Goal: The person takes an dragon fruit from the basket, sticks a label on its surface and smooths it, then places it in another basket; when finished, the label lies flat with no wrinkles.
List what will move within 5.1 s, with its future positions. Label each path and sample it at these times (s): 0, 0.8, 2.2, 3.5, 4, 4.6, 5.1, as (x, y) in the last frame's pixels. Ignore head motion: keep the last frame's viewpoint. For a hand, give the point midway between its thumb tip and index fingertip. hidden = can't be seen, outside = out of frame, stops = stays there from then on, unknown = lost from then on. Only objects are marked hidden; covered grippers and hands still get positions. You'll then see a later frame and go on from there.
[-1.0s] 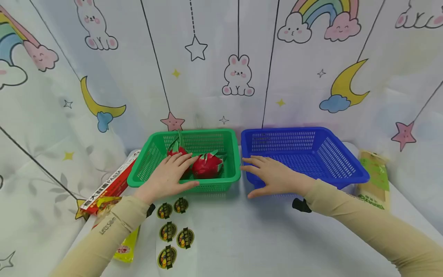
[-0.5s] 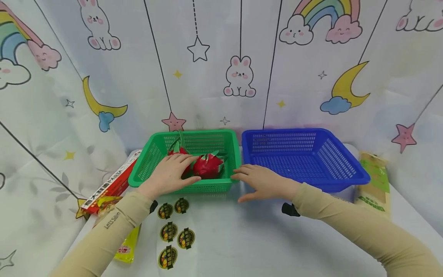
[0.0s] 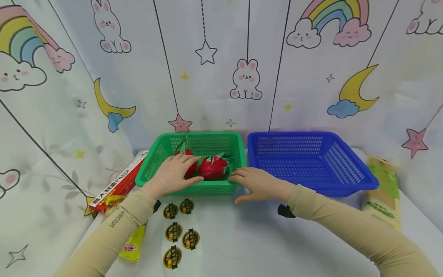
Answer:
left hand: (202, 169) (213, 164) (230, 149) (228, 170) (228, 170) (226, 160) (224, 154)

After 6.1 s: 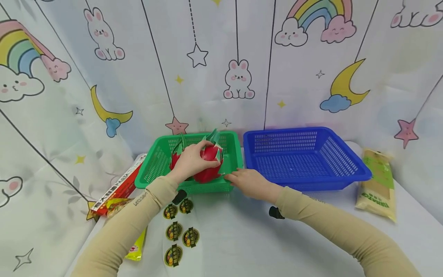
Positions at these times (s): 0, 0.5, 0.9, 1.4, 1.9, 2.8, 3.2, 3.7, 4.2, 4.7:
red dragon fruit: (208, 162) (208, 170) (207, 177) (211, 192) (223, 210) (235, 236) (239, 236) (241, 236) (238, 226) (237, 225)
left hand: (217, 154) (215, 159) (215, 167) (221, 181) (233, 201) (248, 225) (250, 224) (251, 222) (245, 206) (240, 202)
right hand: (230, 183) (230, 183) (231, 186) (233, 191) (241, 199) (251, 231) (253, 233) (256, 235) (255, 218) (253, 213)

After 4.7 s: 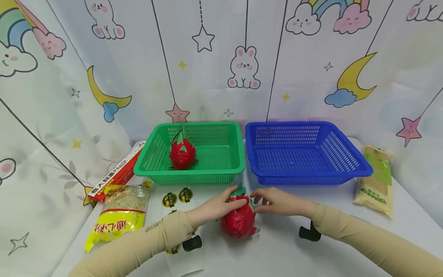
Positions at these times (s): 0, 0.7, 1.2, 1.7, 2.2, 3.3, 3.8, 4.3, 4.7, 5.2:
white sticker backing sheet: (182, 227) (182, 227) (182, 227) (184, 234) (189, 238) (200, 231) (207, 227) (213, 228) stops
round black and gold label: (174, 220) (174, 220) (174, 220) (177, 224) (184, 227) (197, 217) (204, 213) (210, 214) stops
left hand: (242, 195) (199, 198) (176, 200) (181, 204) (188, 203) (201, 204) (207, 197) (212, 196) (212, 196) (210, 193)
right hand: (253, 206) (253, 200) (249, 196) (250, 195) (247, 196) (234, 202) (221, 204) (217, 204) stops

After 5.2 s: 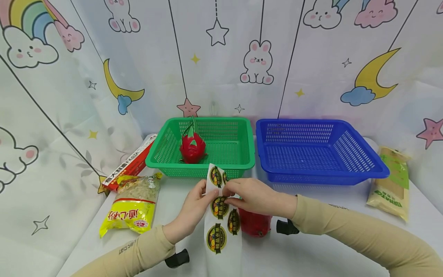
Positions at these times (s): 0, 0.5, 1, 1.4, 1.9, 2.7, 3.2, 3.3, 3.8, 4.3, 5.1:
red dragon fruit: (254, 219) (254, 219) (254, 219) (254, 219) (254, 219) (254, 219) (257, 213) (255, 213) (248, 213) (245, 209) (243, 208)
white sticker backing sheet: (224, 223) (212, 219) (209, 220) (204, 222) (201, 222) (206, 230) stops
round black and gold label: (220, 207) (222, 206) (232, 202) (242, 198) (250, 196) (258, 193) (263, 194) (262, 194) (258, 201) (251, 203) (247, 207)
left hand: (220, 189) (210, 188) (202, 191) (196, 194) (194, 193) (246, 204) (262, 214) (259, 215) (247, 214) (243, 211) (242, 209)
right hand: (227, 202) (230, 202) (241, 199) (252, 196) (259, 194) (267, 193) (270, 193) (270, 193) (265, 198) (258, 199) (256, 204)

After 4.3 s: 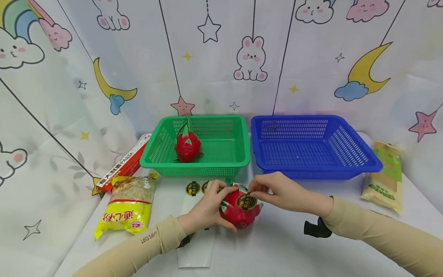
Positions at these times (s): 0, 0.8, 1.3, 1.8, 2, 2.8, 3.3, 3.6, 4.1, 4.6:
round black and gold label: (246, 202) (242, 205) (242, 203) (240, 202) (240, 203) (240, 209) stops
left hand: (239, 209) (237, 207) (237, 197) (235, 197) (234, 196) (236, 197) (237, 197) (238, 200) (238, 203) (240, 205)
right hand: (253, 197) (251, 202) (252, 204) (251, 203) (251, 203) (240, 193) (241, 198) (242, 200) (242, 202) (243, 205)

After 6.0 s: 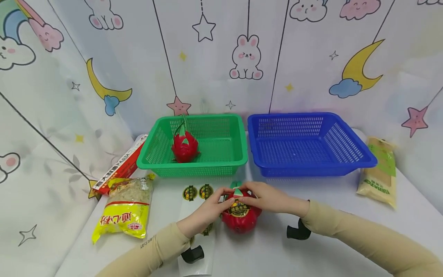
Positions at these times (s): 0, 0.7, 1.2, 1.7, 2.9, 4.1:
red dragon fruit: (240, 211) (240, 208) (240, 208) (240, 209) (242, 209) (249, 211)
round black and gold label: (239, 208) (239, 205) (239, 206) (239, 206) (240, 207) (253, 208)
left hand: (237, 196) (237, 199) (237, 200) (238, 202) (235, 200) (245, 215)
right hand: (240, 197) (240, 198) (241, 200) (241, 200) (254, 188) (249, 202)

